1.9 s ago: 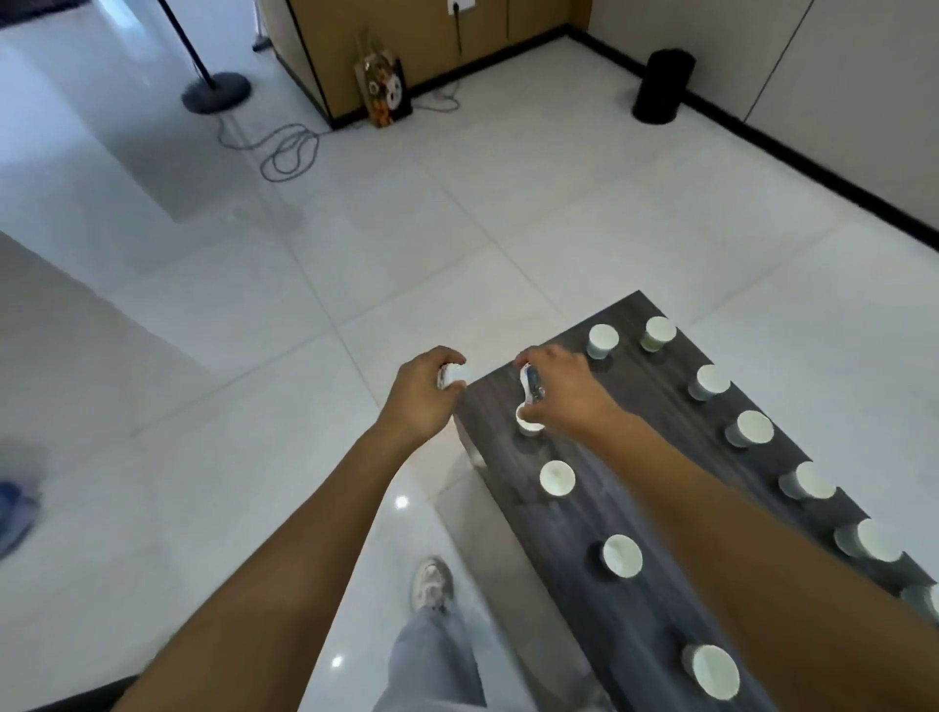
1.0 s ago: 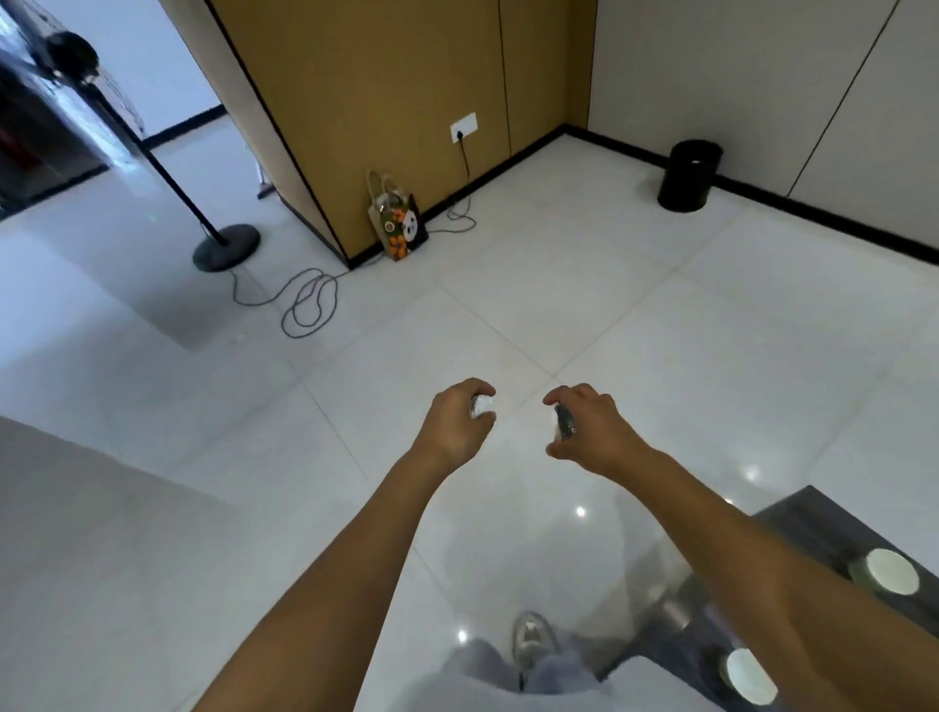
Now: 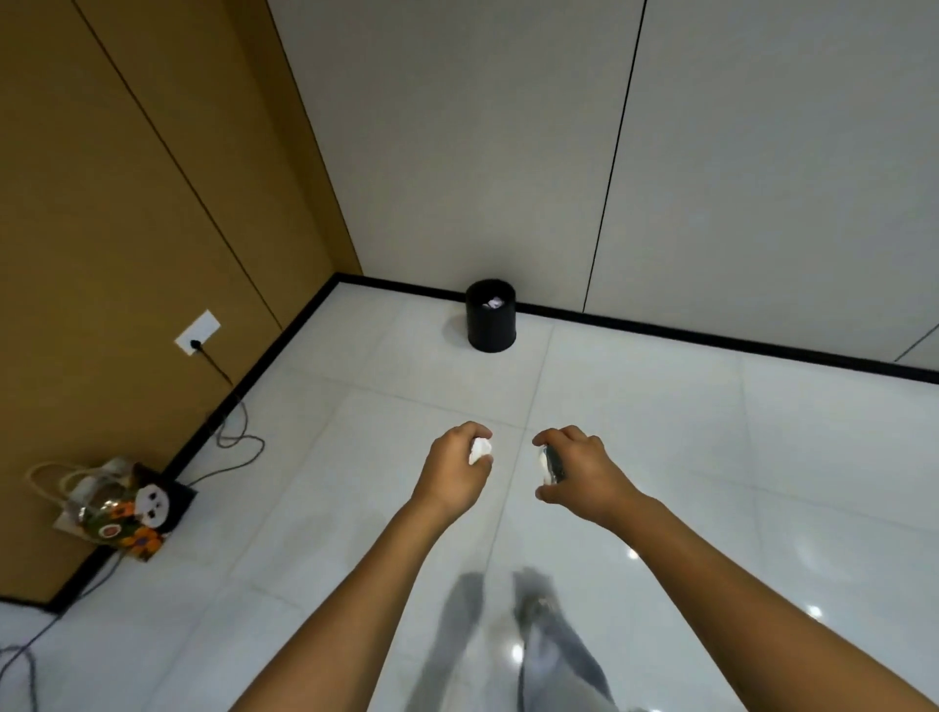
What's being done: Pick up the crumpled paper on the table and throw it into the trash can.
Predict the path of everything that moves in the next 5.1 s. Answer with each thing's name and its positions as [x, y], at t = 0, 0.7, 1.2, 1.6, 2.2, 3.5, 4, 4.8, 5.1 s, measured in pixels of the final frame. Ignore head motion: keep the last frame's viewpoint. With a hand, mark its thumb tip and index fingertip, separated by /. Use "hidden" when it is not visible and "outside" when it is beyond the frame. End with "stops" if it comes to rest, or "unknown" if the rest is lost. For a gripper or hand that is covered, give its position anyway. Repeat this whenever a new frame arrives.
crumpled white paper: [480, 449] [454, 234] [447, 189] [452, 192] [451, 267] hidden hidden hidden hidden
crumpled blue-green printed paper: [550, 464] [503, 240] [490, 202] [491, 208] [487, 280] hidden hidden hidden hidden
left hand: [487, 451]/[490, 433] [457, 235]/[460, 231] [448, 188]/[451, 187] [455, 191]/[456, 191] [455, 266]/[456, 265] [497, 213]/[501, 216] [546, 214]/[557, 220] [764, 407]/[785, 424] outside
right hand: [536, 486]/[535, 434] [493, 250]/[497, 230] [481, 209]/[486, 195] [484, 212]/[493, 204] [480, 283]/[490, 275] [496, 223]/[511, 217] [534, 238]/[562, 237] [732, 458]/[794, 490] outside

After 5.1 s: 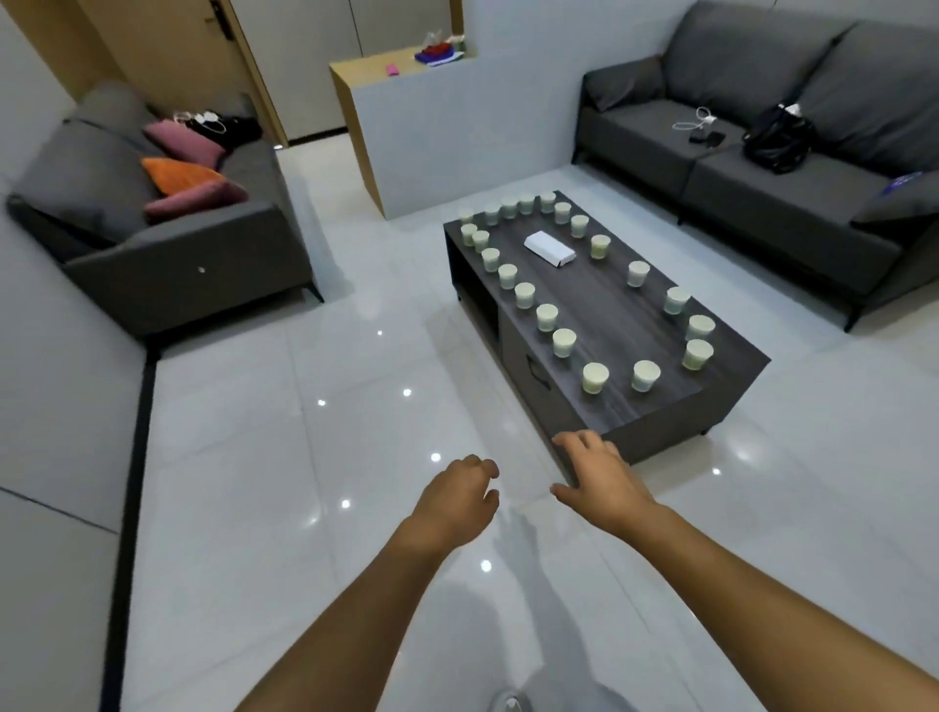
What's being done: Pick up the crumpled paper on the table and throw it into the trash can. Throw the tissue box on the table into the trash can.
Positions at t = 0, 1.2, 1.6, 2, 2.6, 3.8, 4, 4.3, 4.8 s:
white tissue box: [549, 248] [549, 248] [549, 248] [549, 248] [550, 247] [530, 211] [510, 215] [459, 264] [307, 411]
left hand: [496, 480]/[497, 459] [469, 185]/[471, 189] [501, 178]/[501, 183] [526, 198]/[526, 203] [538, 240]/[552, 235] [517, 202]/[543, 197] [499, 203]/[527, 203] [458, 244]/[483, 252] [329, 380]/[322, 414]
right hand: [549, 481]/[554, 434] [499, 202]/[511, 196] [525, 200]/[542, 198] [543, 217]/[557, 217] [553, 247]/[567, 244] [523, 216]/[548, 208] [496, 217]/[526, 213] [432, 265]/[463, 268] [276, 402]/[280, 433]

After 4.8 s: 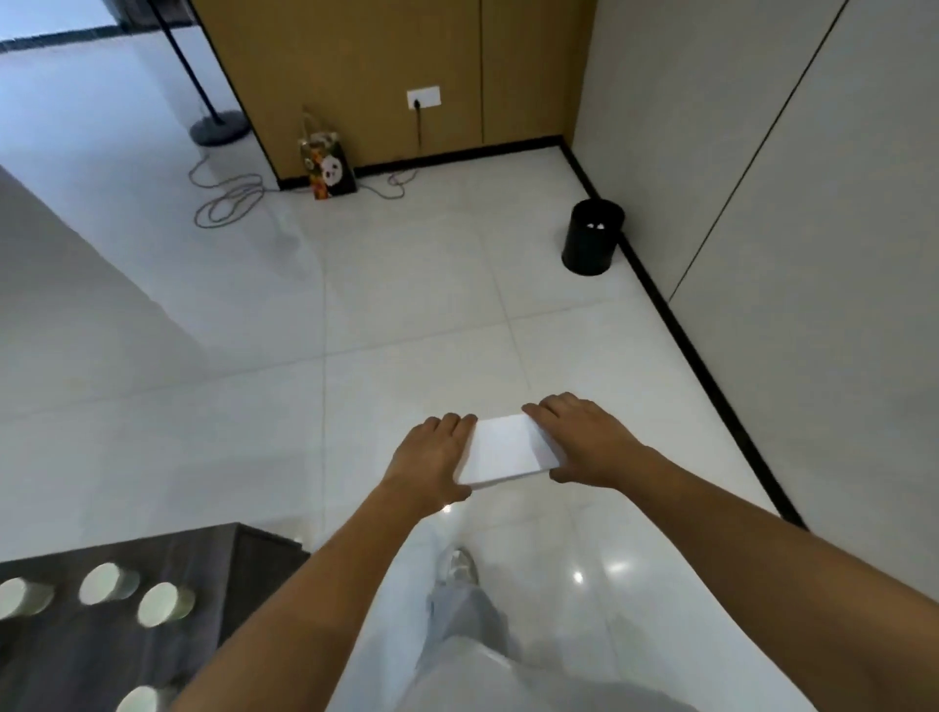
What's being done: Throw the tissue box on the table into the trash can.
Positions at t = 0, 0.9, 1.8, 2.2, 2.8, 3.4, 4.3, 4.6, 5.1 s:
white tissue box: [506, 448] [600, 166] [614, 111] [612, 138] [606, 203] [597, 190] hidden hidden hidden
left hand: [475, 485]/[475, 410] [577, 171]/[586, 142] [597, 113]/[601, 101] [597, 138]/[599, 123] [567, 190]/[568, 183] [571, 182]/[569, 178] [511, 112]/[493, 114] [490, 187]/[468, 194] [425, 294]/[398, 309]
right hand: [549, 471]/[525, 402] [620, 179]/[620, 148] [627, 116]/[627, 102] [623, 145]/[626, 136] [610, 208]/[624, 203] [599, 195]/[604, 188] [528, 111]/[507, 107] [488, 170]/[460, 171] [416, 269]/[381, 279]

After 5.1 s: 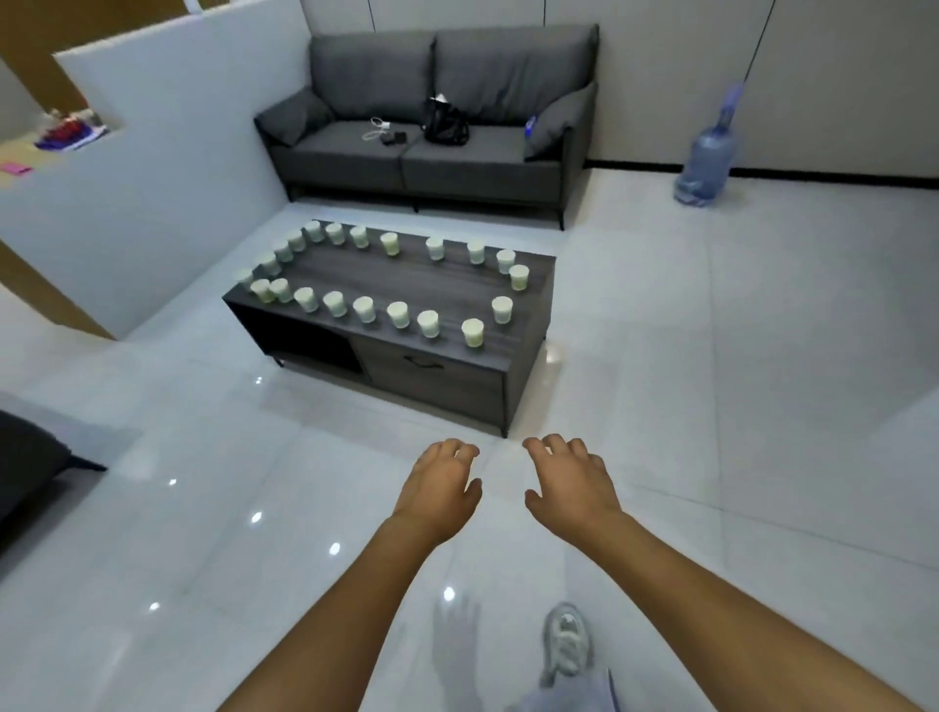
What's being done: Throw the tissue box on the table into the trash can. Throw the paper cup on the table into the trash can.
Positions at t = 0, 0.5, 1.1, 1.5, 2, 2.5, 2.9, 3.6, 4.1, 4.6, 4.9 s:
paper cup: [472, 332] [472, 332] [472, 332] [472, 332] [472, 332] [472, 332] [468, 318] [526, 284] [629, 435] outside outside
paper cup: [428, 323] [428, 323] [428, 323] [428, 323] [428, 323] [428, 323] [436, 312] [500, 265] [604, 375] [787, 626] outside
left hand: [479, 470]/[476, 437] [465, 332]/[458, 316] [421, 269]/[421, 264] [423, 265]/[423, 262] [432, 298]/[431, 293] [436, 322]/[442, 310] [433, 312]/[442, 301] [489, 262]/[512, 258] [586, 369]/[628, 371] [762, 609]/[845, 657] outside
right hand: [529, 481]/[525, 435] [502, 335]/[495, 304] [447, 274]/[448, 259] [448, 271]/[450, 261] [459, 303]/[463, 295] [461, 332]/[466, 320] [460, 317]/[467, 306] [514, 279]/[537, 266] [612, 422]/[660, 413] outside outside

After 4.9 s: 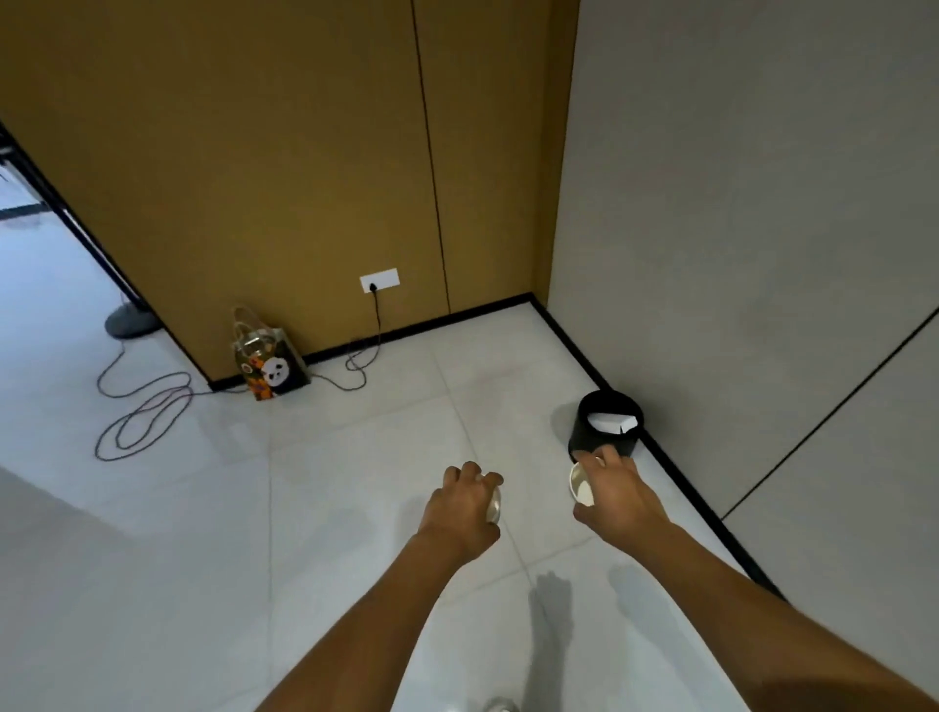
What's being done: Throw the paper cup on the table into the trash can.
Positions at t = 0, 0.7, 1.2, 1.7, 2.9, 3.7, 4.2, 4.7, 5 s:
paper cup: [582, 484] [658, 340] [638, 298] [631, 305] [609, 397] hidden hidden hidden hidden
paper cup: [491, 505] [591, 337] [584, 302] [590, 319] [599, 405] hidden hidden hidden hidden
left hand: [492, 520]/[498, 471] [596, 339]/[596, 315] [590, 297]/[584, 284] [597, 310]/[584, 303] [609, 402]/[595, 394] [579, 345]/[564, 339] [575, 377]/[549, 376] [590, 690]/outside outside
right hand: [576, 501]/[576, 447] [653, 347]/[657, 319] [634, 302]/[636, 285] [626, 307]/[626, 296] [607, 402]/[602, 389] [592, 348]/[579, 337] [574, 364]/[544, 358] [576, 633]/[527, 666] outside

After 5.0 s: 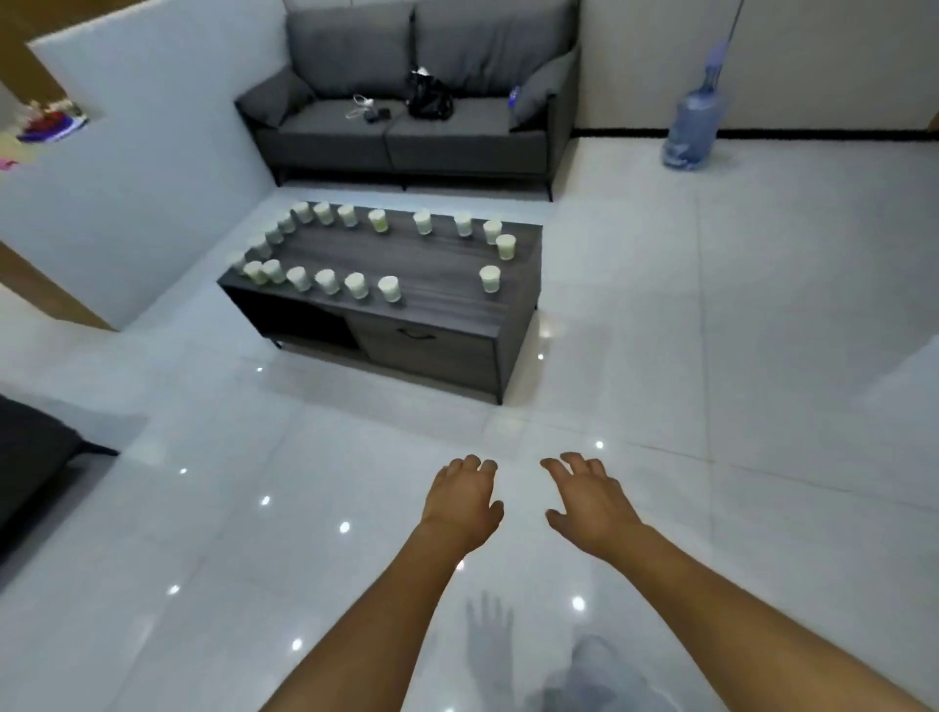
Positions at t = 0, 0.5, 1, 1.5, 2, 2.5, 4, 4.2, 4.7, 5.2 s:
paper cup: [389, 288] [389, 288] [389, 288] [389, 288] [389, 288] [389, 288] [420, 277] [417, 338] [429, 541] outside
paper cup: [357, 285] [357, 285] [357, 285] [357, 285] [357, 285] [357, 285] [411, 253] [421, 299] [455, 484] outside
left hand: [501, 494]/[493, 460] [405, 320]/[396, 304] [339, 257]/[335, 250] [330, 230]/[329, 229] [341, 253]/[344, 250] [356, 281]/[363, 270] [400, 250]/[423, 244] [409, 294]/[437, 292] [439, 472]/[472, 494] outside
right hand: [548, 506]/[544, 454] [451, 321]/[447, 296] [378, 256]/[380, 241] [367, 237]/[371, 228] [374, 256]/[382, 250] [374, 283]/[383, 274] [402, 272]/[433, 262] [397, 332]/[433, 321] [406, 525]/[454, 543] outside

